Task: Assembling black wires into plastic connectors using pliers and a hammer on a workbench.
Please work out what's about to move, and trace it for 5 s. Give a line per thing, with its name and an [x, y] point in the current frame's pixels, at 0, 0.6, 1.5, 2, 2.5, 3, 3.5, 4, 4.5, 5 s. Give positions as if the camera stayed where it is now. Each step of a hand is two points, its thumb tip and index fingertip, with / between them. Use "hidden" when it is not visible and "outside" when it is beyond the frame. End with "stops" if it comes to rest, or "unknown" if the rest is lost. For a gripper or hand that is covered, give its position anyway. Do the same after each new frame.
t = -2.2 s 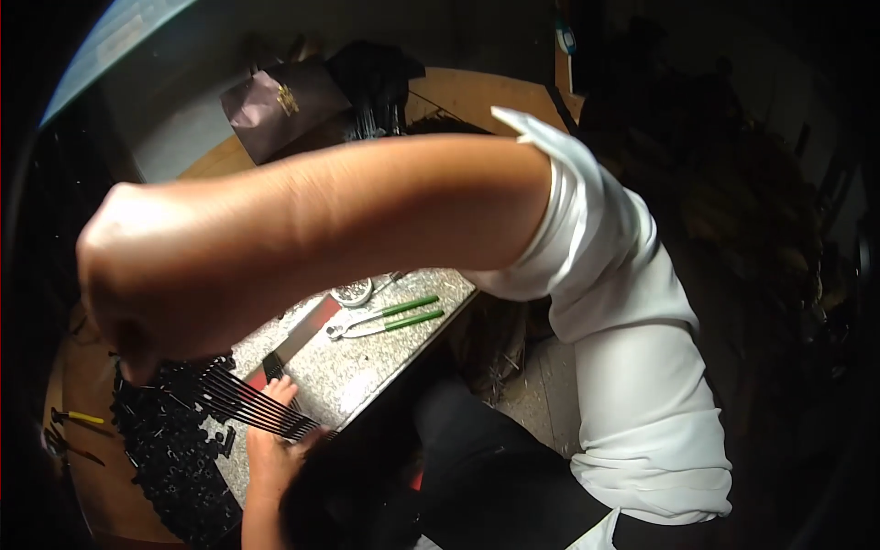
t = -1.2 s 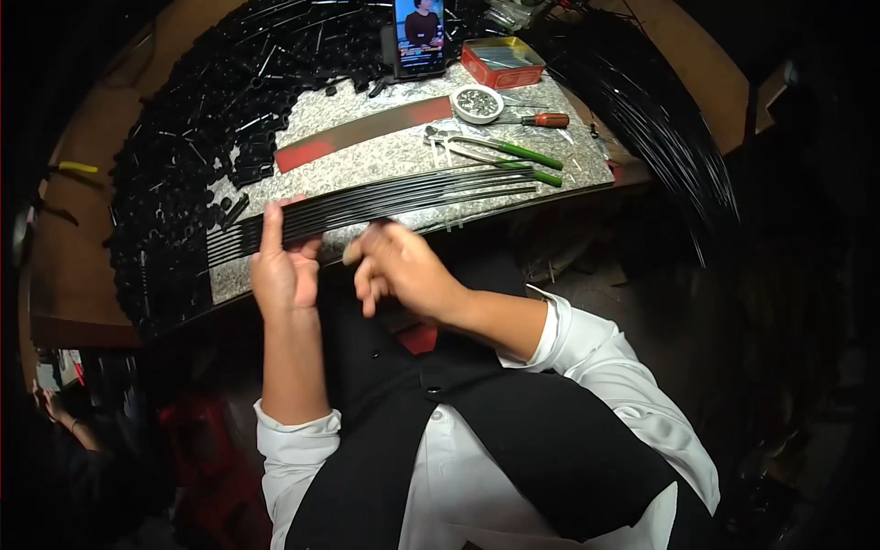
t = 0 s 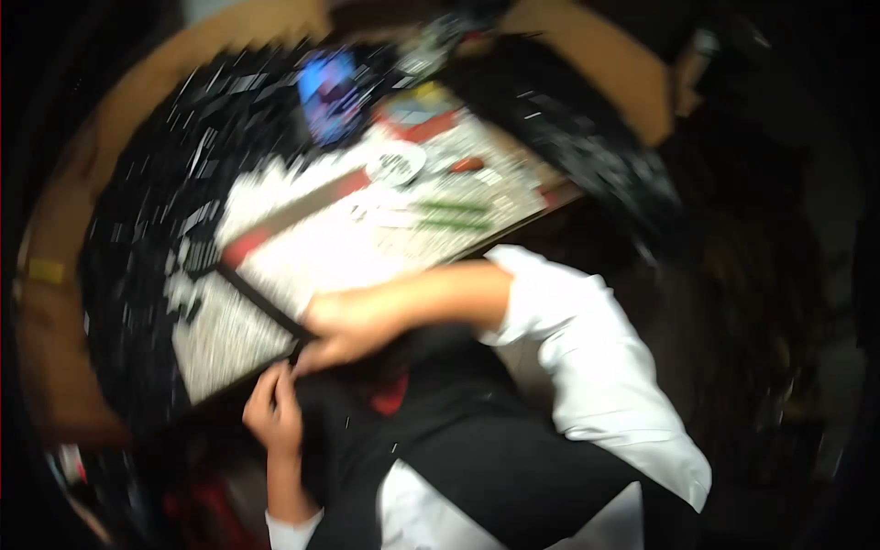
bundle of black umbrella ribs: [286, 324] [284, 340] [333, 312] [326, 335] [320, 326] [327, 332] [329, 333] [322, 323] [298, 335] [332, 329]
slim black plastic notched connector: hidden hidden hidden hidden hidden hidden hidden [218, 266] [202, 322] [262, 293]
left hand: [279, 374]/[281, 366] [180, 318]/[162, 282] [310, 442]/[273, 319] [282, 321]/[277, 300] [290, 306]/[282, 288] [139, 277]/[137, 271] [145, 274]/[140, 271] [199, 261]/[197, 248] [187, 293]/[183, 279] [251, 293]/[251, 268]
right hand: [308, 371]/[326, 345] [310, 383]/[325, 365] [324, 327]/[334, 336] [319, 328]/[315, 328] [316, 322]/[310, 317] [315, 316]/[317, 330] [314, 316]/[317, 330] [312, 322]/[320, 332] [297, 333]/[310, 345] [318, 317]/[321, 331]

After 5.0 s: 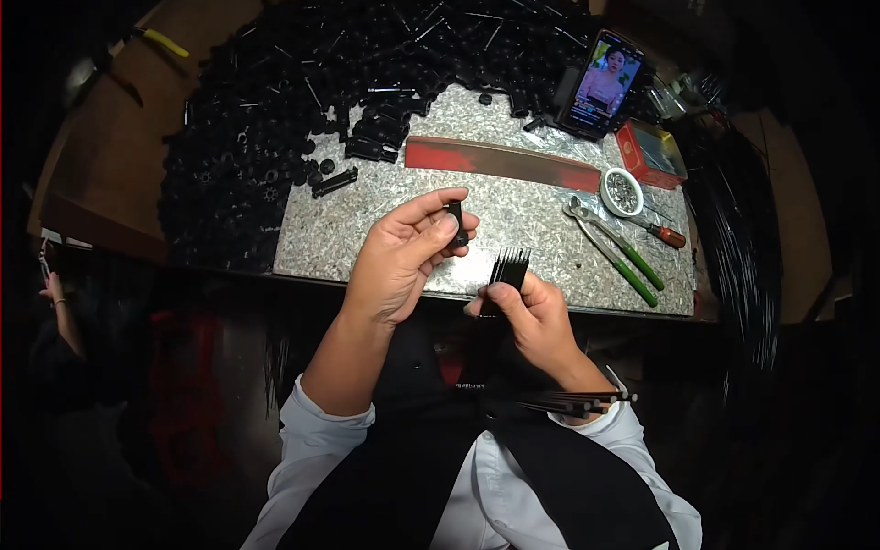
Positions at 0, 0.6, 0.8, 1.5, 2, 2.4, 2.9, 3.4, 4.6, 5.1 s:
bundle of black umbrella ribs: [496, 305] [496, 303] [495, 305] [525, 309] [494, 309] [501, 305] [516, 300] [510, 305] [527, 305] [502, 320]
slim black plastic notched connector: [457, 224] [469, 230] [472, 231] [501, 208] [464, 225] [479, 228] [490, 218] [437, 197] [458, 199] [473, 229]
left hand: [450, 218]/[458, 189] [462, 223]/[476, 196] [464, 225]/[480, 199] [502, 220]/[510, 191] [461, 223]/[473, 196] [471, 227]/[484, 196] [490, 217]/[501, 191] [442, 200]/[445, 179] [464, 206]/[464, 180] [465, 228]/[473, 190]
right hand: [493, 285]/[481, 298] [495, 282]/[479, 296] [491, 283]/[477, 294] [520, 269]/[508, 285] [493, 277]/[481, 289] [496, 281]/[482, 292] [518, 263]/[504, 279] [512, 267]/[499, 283] [520, 271]/[511, 282] [500, 292]/[487, 305]

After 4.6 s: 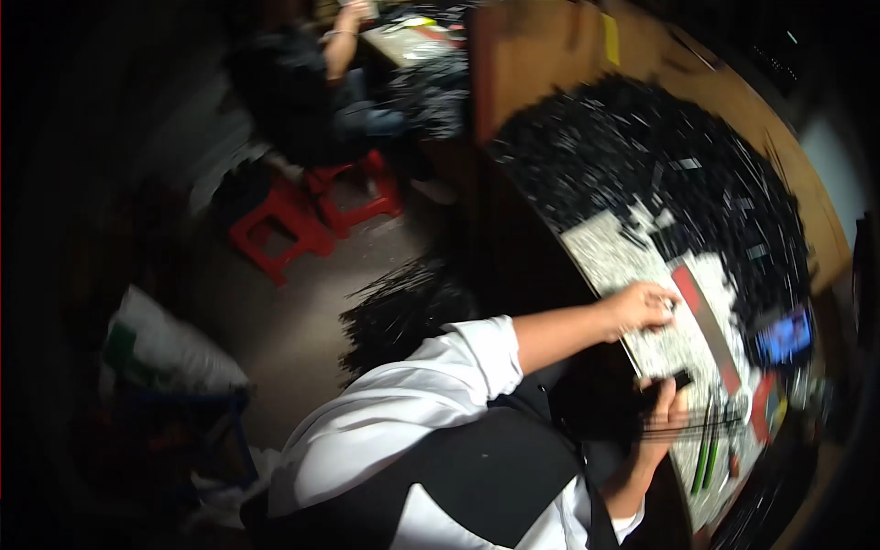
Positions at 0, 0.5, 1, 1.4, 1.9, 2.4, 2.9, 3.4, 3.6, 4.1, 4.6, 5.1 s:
bundle of black umbrella ribs: [649, 401] [640, 391] [637, 379] stops
slim black plastic notched connector: [668, 308] [674, 326] [671, 324] [671, 327] [672, 327] [671, 325] [672, 326] [672, 332] [672, 333] [667, 333] stops
left hand: [670, 314]/[678, 301] [675, 320]/[688, 308] [670, 317]/[685, 307] [671, 321]/[684, 312] [671, 321]/[684, 314] [672, 318]/[684, 311] [672, 319]/[684, 312] [672, 325]/[685, 320] [668, 327]/[681, 326] [659, 344]/[669, 335] [659, 344]/[670, 341] [657, 345]/[663, 342]
right hand: [667, 376]/[651, 381] [655, 373]/[639, 376] [651, 361]/[635, 364] [651, 361]/[637, 360] [655, 360]/[637, 363] [655, 359]/[637, 360] [654, 360]/[637, 361] [651, 359]/[640, 351] [649, 359]/[636, 357] [644, 359]/[633, 359] [640, 364]/[635, 364] [637, 363]/[632, 365]

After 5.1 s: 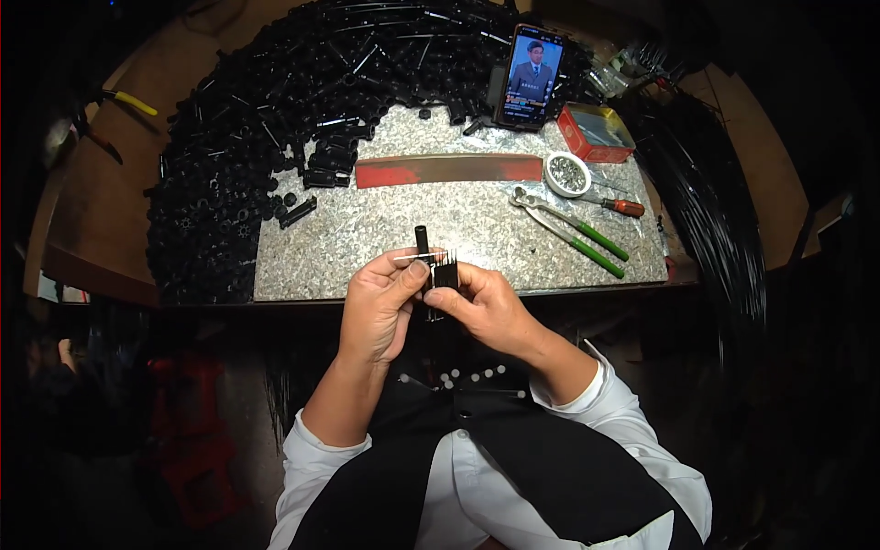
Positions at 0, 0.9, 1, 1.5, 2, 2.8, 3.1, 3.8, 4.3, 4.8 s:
bundle of black umbrella ribs: [441, 305] [439, 306] [439, 307] [440, 307] [445, 295] [420, 307] [419, 306] [458, 307] [454, 319] [450, 309]
slim black plastic notched connector: [422, 247] [420, 245] [421, 246] [424, 247] [435, 239] [408, 250] [407, 249] [460, 256] [456, 258] [446, 257]
wide black plastic sleeve: hidden hidden hidden [328, 179] [328, 179] [319, 181] [318, 181] [461, 212] [435, 222] [428, 221]
left hand: [421, 266]/[429, 250] [400, 254]/[436, 246] [401, 255]/[437, 246] [407, 256]/[445, 244] [417, 249]/[455, 245] [392, 257]/[431, 240] [391, 257]/[430, 241] [440, 260]/[481, 252] [440, 263]/[479, 265] [432, 260]/[475, 263]
right hand: [429, 295]/[430, 297] [432, 287]/[442, 301] [434, 287]/[434, 299] [434, 286]/[435, 299] [443, 277]/[452, 294] [334, 193]/[338, 171] [330, 185]/[332, 168] [477, 211]/[469, 193] [446, 218]/[435, 183] [436, 229]/[429, 203]

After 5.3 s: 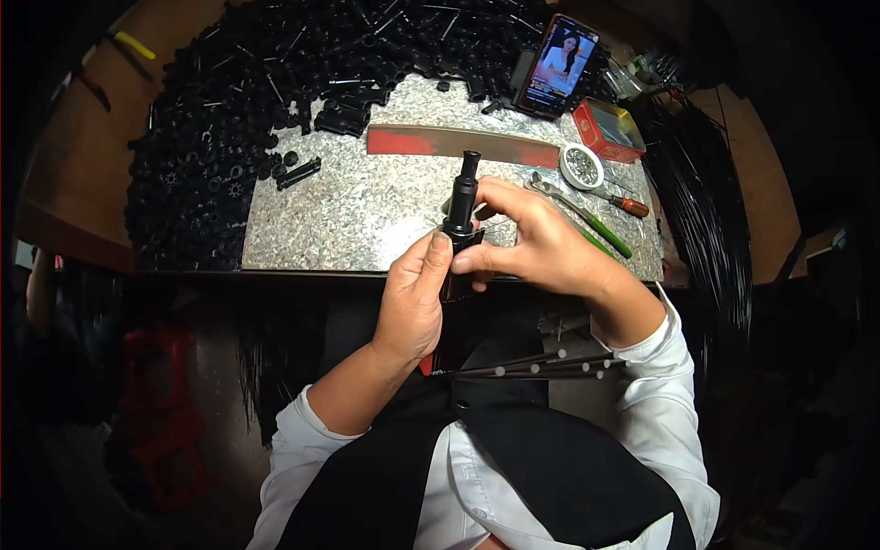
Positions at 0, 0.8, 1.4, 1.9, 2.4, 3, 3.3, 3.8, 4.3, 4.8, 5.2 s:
bundle of black umbrella ribs: [457, 291] [450, 292] [448, 296] [448, 300] [432, 281] [338, 234] [334, 237] [336, 249] [328, 224] [312, 239] [317, 239]
wide black plastic sleeve: [463, 192] [450, 196] [438, 200] [438, 204] [423, 204] [372, 189] [369, 194] [375, 231] [335, 200] [322, 215] [323, 221]
left hand: [440, 231]/[480, 233] [428, 235]/[464, 222] [420, 242]/[459, 227] [433, 249]/[464, 221] [424, 247]/[455, 214] [390, 241]/[374, 216] [390, 244]/[373, 217] [390, 276]/[393, 234] [391, 238]/[345, 195] [374, 247]/[358, 231] [381, 251]/[365, 236]
right hand: [466, 261]/[461, 217] [455, 265]/[469, 239] [456, 259]/[453, 284] [455, 263]/[452, 289] [450, 264]/[457, 290] [394, 262]/[413, 268] [391, 268]/[415, 277] [403, 281]/[421, 287] [378, 253]/[395, 259] [373, 263]/[384, 266] [377, 271]/[388, 268]

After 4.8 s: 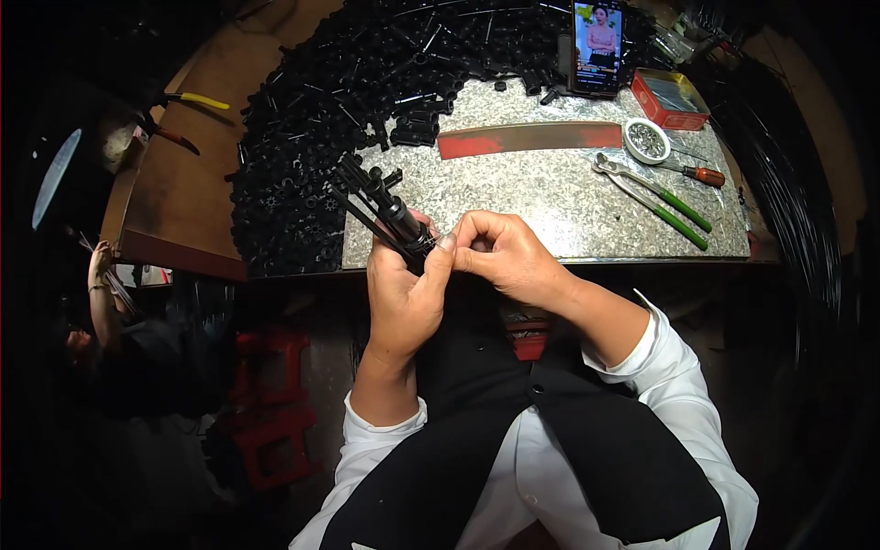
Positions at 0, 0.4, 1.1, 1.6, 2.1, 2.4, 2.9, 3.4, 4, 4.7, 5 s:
bundle of black umbrella ribs: [392, 236] [395, 236] [406, 249] [417, 260] [423, 262] [423, 260] [435, 268] [438, 268] [460, 238] [456, 244] [449, 244]
wide black plastic sleeve: [396, 216] [397, 220] [403, 239] [422, 253] [426, 248] [426, 247] [446, 260] [451, 261] [473, 226] [469, 230] [460, 227]
green-handled pliers: [653, 198] [653, 198] [644, 191] [584, 210] [548, 234] [543, 267] [551, 319] [553, 320] [564, 292] [563, 268] [557, 269]
left hand: [444, 238]/[430, 227] [450, 241]/[435, 230] [471, 248]/[455, 251] [482, 254]/[464, 258] [505, 304]/[456, 227] [495, 307]/[468, 240] [502, 317]/[495, 268] [506, 320]/[495, 270] [531, 289]/[509, 251] [530, 296]/[501, 262] [527, 293]/[499, 257]
right hand: [448, 253]/[459, 255] [453, 261]/[464, 257] [651, 216]/[668, 205] [611, 244]/[636, 233] [586, 226]/[594, 203] [600, 267]/[602, 247] [576, 371]/[569, 338] [576, 355]/[578, 345] [586, 340]/[592, 311] [598, 299]/[599, 266] [590, 297]/[599, 279]

